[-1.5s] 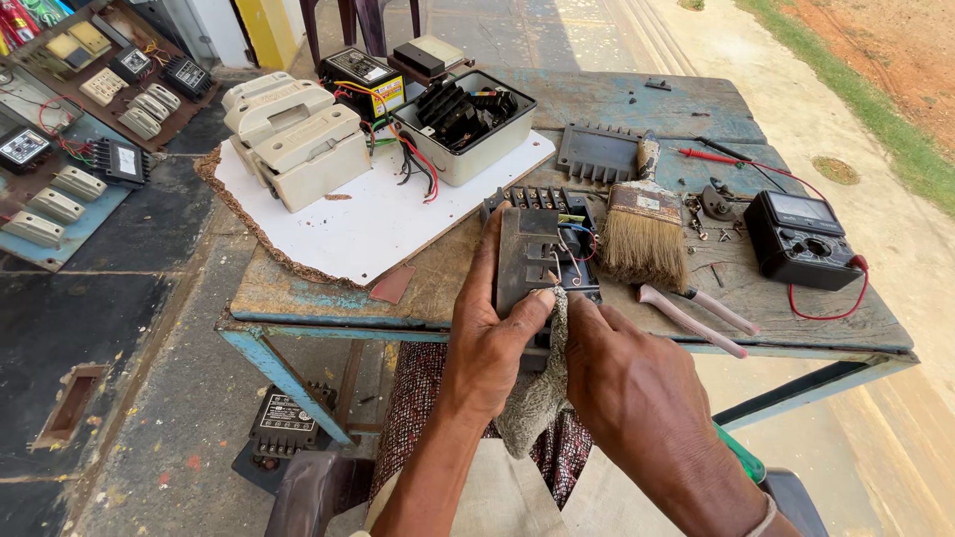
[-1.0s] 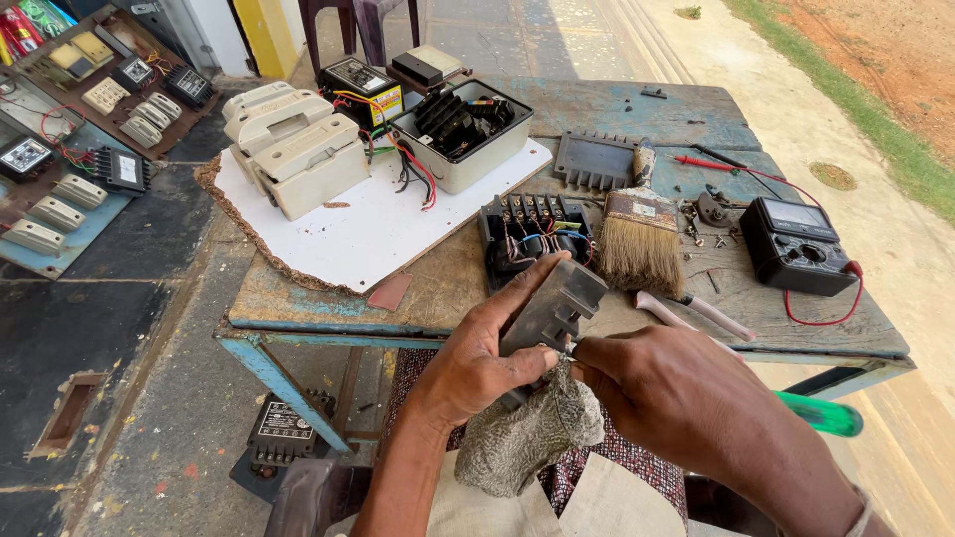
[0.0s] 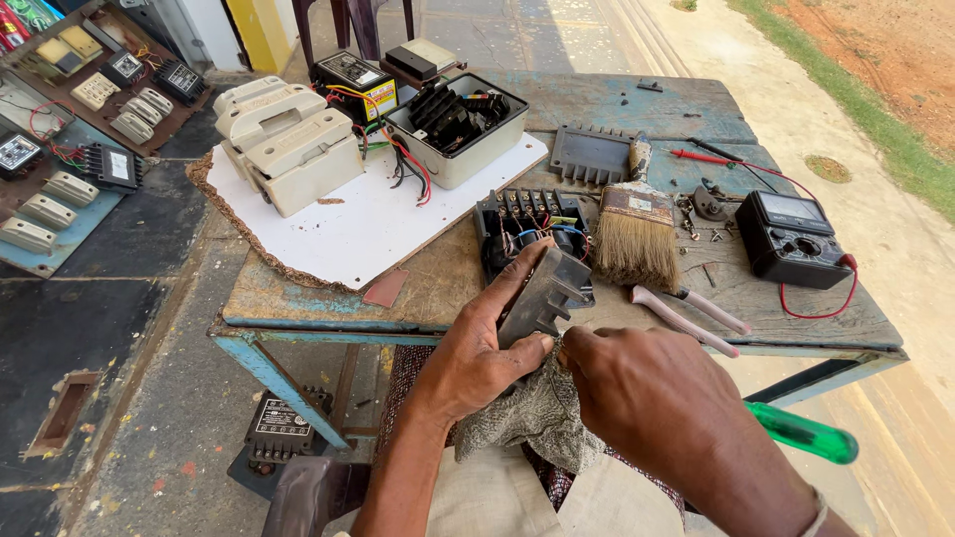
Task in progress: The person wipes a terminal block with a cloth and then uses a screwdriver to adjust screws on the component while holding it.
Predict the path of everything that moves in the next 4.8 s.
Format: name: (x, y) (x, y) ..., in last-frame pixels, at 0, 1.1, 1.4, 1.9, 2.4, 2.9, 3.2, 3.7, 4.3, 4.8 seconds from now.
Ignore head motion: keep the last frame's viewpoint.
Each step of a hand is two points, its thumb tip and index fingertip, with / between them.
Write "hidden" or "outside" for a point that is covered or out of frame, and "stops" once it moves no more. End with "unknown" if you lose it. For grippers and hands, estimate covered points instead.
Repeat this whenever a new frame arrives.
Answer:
dark grey plastic terminal block: (540, 303) (516, 271) (523, 273) (521, 274) (498, 265) (509, 260) (500, 264) (505, 262) (531, 308) (513, 276)
grey woven cloth: (530, 416) (556, 371) (547, 381) (545, 388) (544, 360) (528, 370) (527, 370) (512, 384) (532, 409) (514, 394)
green-handled screwdriver: (779, 425) (606, 383) (611, 302) (614, 308) (593, 275) (750, 414) (752, 421) (732, 418) (809, 360) (779, 402)
left hand: (546, 347)/(545, 240) (527, 302)/(495, 205) (532, 298)/(502, 207) (548, 295)/(521, 219) (514, 283)/(492, 218) (526, 292)/(508, 222) (513, 289)/(509, 227) (543, 301)/(513, 221) (547, 349)/(547, 264) (541, 304)/(519, 234)
right hand: (584, 368)/(592, 370) (589, 278)/(589, 289) (562, 283)/(573, 272) (555, 288)/(565, 271) (593, 283)/(556, 271) (560, 326)/(563, 300) (552, 318)/(553, 296) (551, 316)/(561, 309) (584, 347)/(599, 355) (548, 318)/(551, 310)

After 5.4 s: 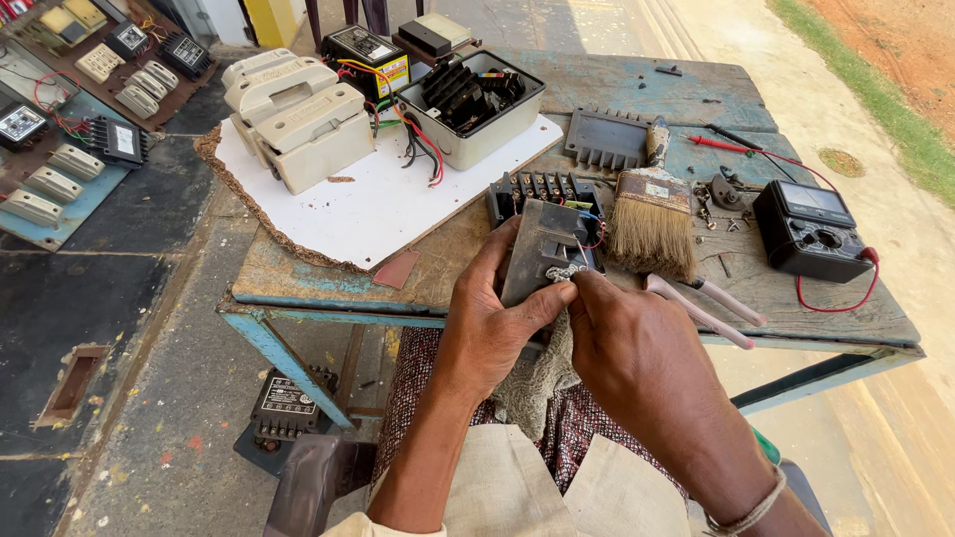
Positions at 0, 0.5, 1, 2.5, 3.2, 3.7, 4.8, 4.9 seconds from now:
dark grey plastic terminal block: (539, 263) (507, 250) (524, 265) (524, 265) (539, 259) (519, 243) (544, 268) (546, 261)
grey woven cloth: (537, 376) (543, 348) (587, 336) (560, 361) (559, 356) (532, 356) (552, 375) (557, 369)
green-handled screwdriver: (762, 445) (615, 421) hidden (748, 334) (816, 361) (709, 435) (814, 356) (803, 383)
left hand: (574, 291)/(548, 225) (544, 263)/(517, 213) (547, 292)/(547, 232) (542, 292)/(543, 243) (557, 303)/(539, 230) (544, 277)/(515, 226) (564, 303)/(551, 235) (571, 300)/(547, 229)
right hand: (573, 305)/(580, 307) (576, 256)/(565, 255) (595, 242)/(600, 259) (566, 302)/(559, 261) (594, 306)/(584, 276) (555, 292)/(563, 275) (580, 303)/(583, 290) (581, 298)/(589, 288)

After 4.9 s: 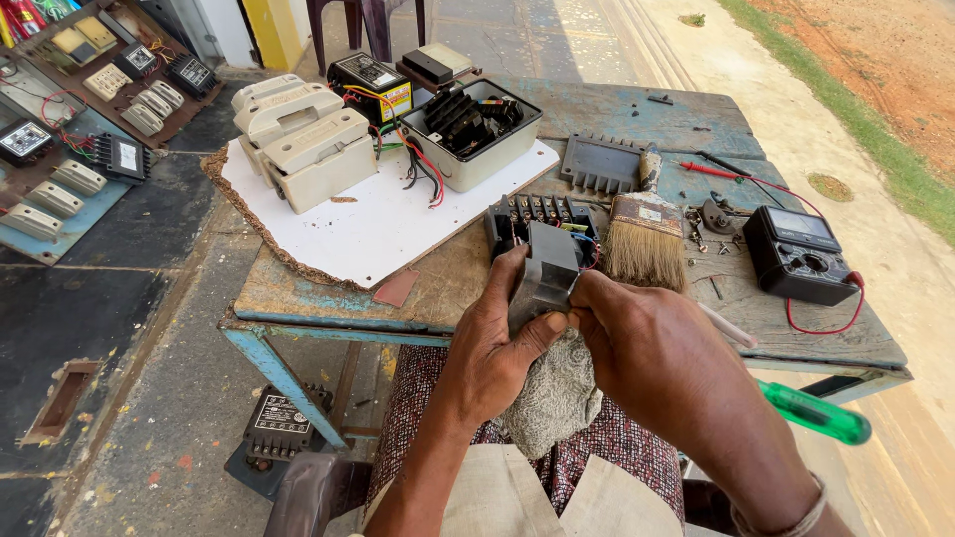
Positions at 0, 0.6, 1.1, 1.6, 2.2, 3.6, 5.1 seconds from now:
dark grey plastic terminal block: (543, 282) (519, 277) (545, 268) (543, 265) (533, 260) (553, 270) (492, 271)
grey woven cloth: (554, 388) (577, 350) (551, 384) (548, 389) (538, 394) (544, 395) (550, 352)
green-handled screwdriver: (791, 403) (793, 381) (795, 361) (755, 398) (695, 428) (784, 388) (759, 384)
left hand: (567, 320)/(544, 251) (538, 300)/(520, 243) (547, 307)/(543, 257) (540, 301)/(534, 253) (526, 292)/(534, 252) (531, 305)/(536, 262) (468, 284)/(494, 233)
right hand: (577, 319)/(585, 309) (609, 279)/(615, 280) (579, 319)/(568, 297) (559, 302)/(570, 299) (562, 286)/(575, 289) (568, 322)/(567, 304) (589, 278)/(601, 281)

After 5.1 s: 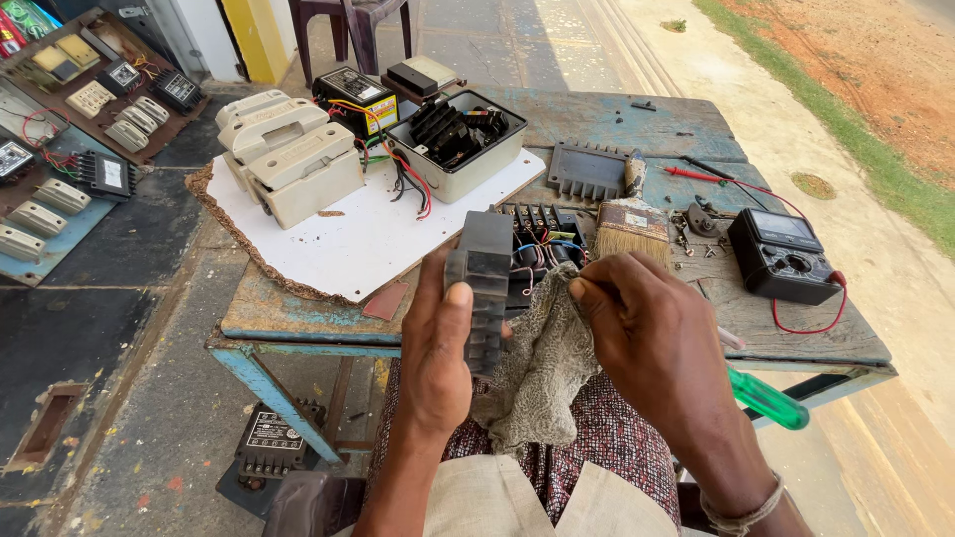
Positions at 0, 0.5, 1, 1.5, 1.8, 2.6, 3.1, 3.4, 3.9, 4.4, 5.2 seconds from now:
dark grey plastic terminal block: (483, 283) (491, 292) (489, 304) (462, 281) (454, 298) (473, 279) (476, 274) (445, 304) (447, 315) (452, 325) (427, 313)
grey woven cloth: (543, 362) (569, 366) (577, 372) (513, 327) (554, 368) (505, 333) (516, 315) (535, 415) (507, 423) (511, 444) (494, 419)
green-handled screwdriver: (751, 391) (656, 397) (627, 406) (636, 383) (638, 335) (626, 393) (619, 382) (600, 359) (568, 348) (552, 319) (624, 400)
left hand: (459, 297)/(484, 245) (458, 306)/(491, 250) (442, 276)/(499, 266) (415, 269)/(474, 266) (373, 267)/(449, 250) (405, 274)/(470, 248) (416, 281)/(482, 257) (367, 269)/(435, 257) (360, 273)/(425, 263) (360, 290)/(431, 266) (330, 294)/(414, 257)
right hand: (581, 287)/(593, 290) (643, 291)/(627, 304) (678, 269)/(643, 276) (533, 391)/(504, 361) (581, 329)/(589, 329) (501, 367)/(490, 344) (501, 363)/(495, 350) (552, 355)/(572, 357) (513, 333)/(530, 326) (516, 305)/(528, 296) (505, 383)/(491, 353)

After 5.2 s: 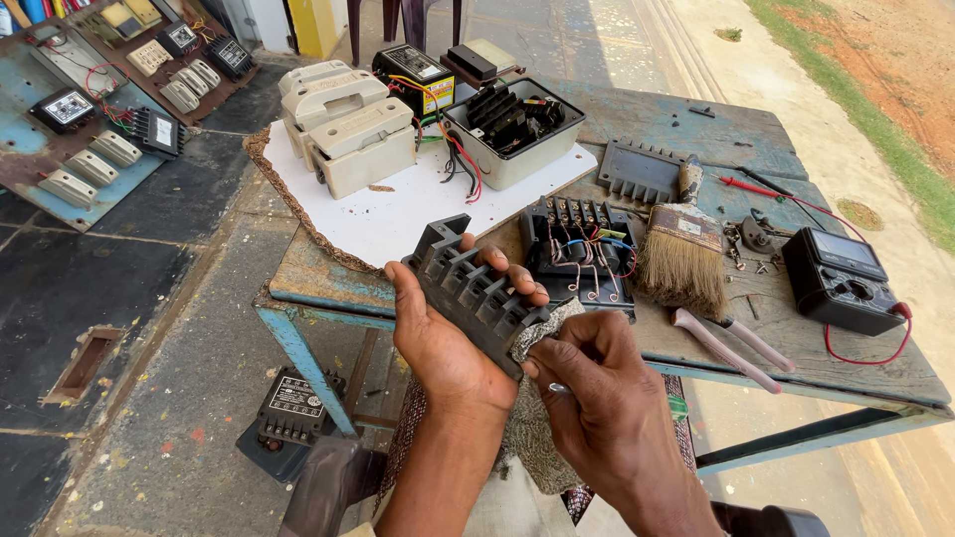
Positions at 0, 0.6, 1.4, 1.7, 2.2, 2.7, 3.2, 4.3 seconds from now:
dark grey plastic terminal block: (475, 297) (478, 295) (523, 242) (517, 232) (503, 227) (493, 228) (593, 279) (547, 236)
grey woven cloth: (534, 410) (529, 410) (571, 403) (576, 392) (551, 389) (569, 375) (557, 420) (575, 399)
green-handled screwdriver: (673, 406) (679, 402) (625, 337) (661, 378) (740, 468) (633, 435) (670, 325) (628, 268)
left hand: (381, 268)/(467, 239) (388, 262)/(473, 241) (522, 284)/(545, 235) (551, 316)/(546, 236) (544, 324)/(534, 221) (544, 323)/(529, 223) (552, 364)/(612, 285) (542, 343)/(567, 237)
right hand: (547, 375)/(537, 343) (544, 379)/(539, 346) (556, 328)/(582, 298) (578, 316)/(601, 268) (574, 339)/(583, 339) (638, 288)/(614, 287) (796, 207)/(790, 187) (615, 292)/(611, 273)

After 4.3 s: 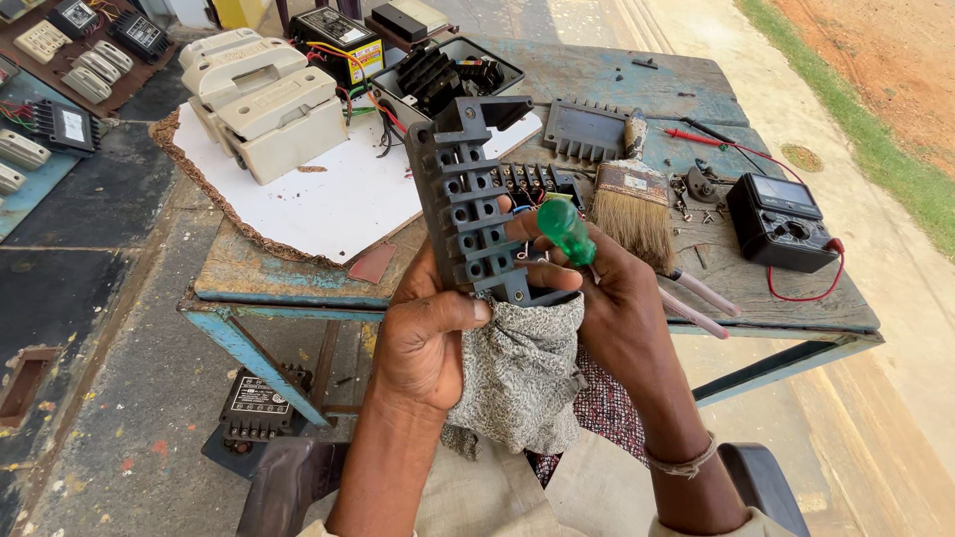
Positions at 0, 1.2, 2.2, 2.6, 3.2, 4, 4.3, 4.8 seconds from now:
dark grey plastic terminal block: (475, 206) (482, 228) (476, 216) (470, 220) (470, 218) (472, 227) (480, 215) (486, 219)
grey woven cloth: (518, 373) (523, 383) (521, 376) (514, 380) (518, 378) (521, 393) stops
green-handled screwdriver: (566, 231) (728, 297) (711, 290) (692, 332) (686, 302) (665, 338) (711, 264) (663, 326)
left hand: (478, 320)/(497, 204) (509, 314)/(504, 231) (503, 289)/(501, 221) (491, 289)/(491, 223) (495, 276)/(488, 229) (500, 274)/(487, 230) (518, 278)/(497, 219) (495, 267)/(485, 233)
right hand: (554, 257)/(549, 238) (672, 255)/(609, 328) (667, 258)/(592, 315) (621, 293)/(568, 340) (613, 268)/(576, 324) (573, 286)/(550, 331) (632, 242)/(594, 305) (565, 277)/(554, 322)

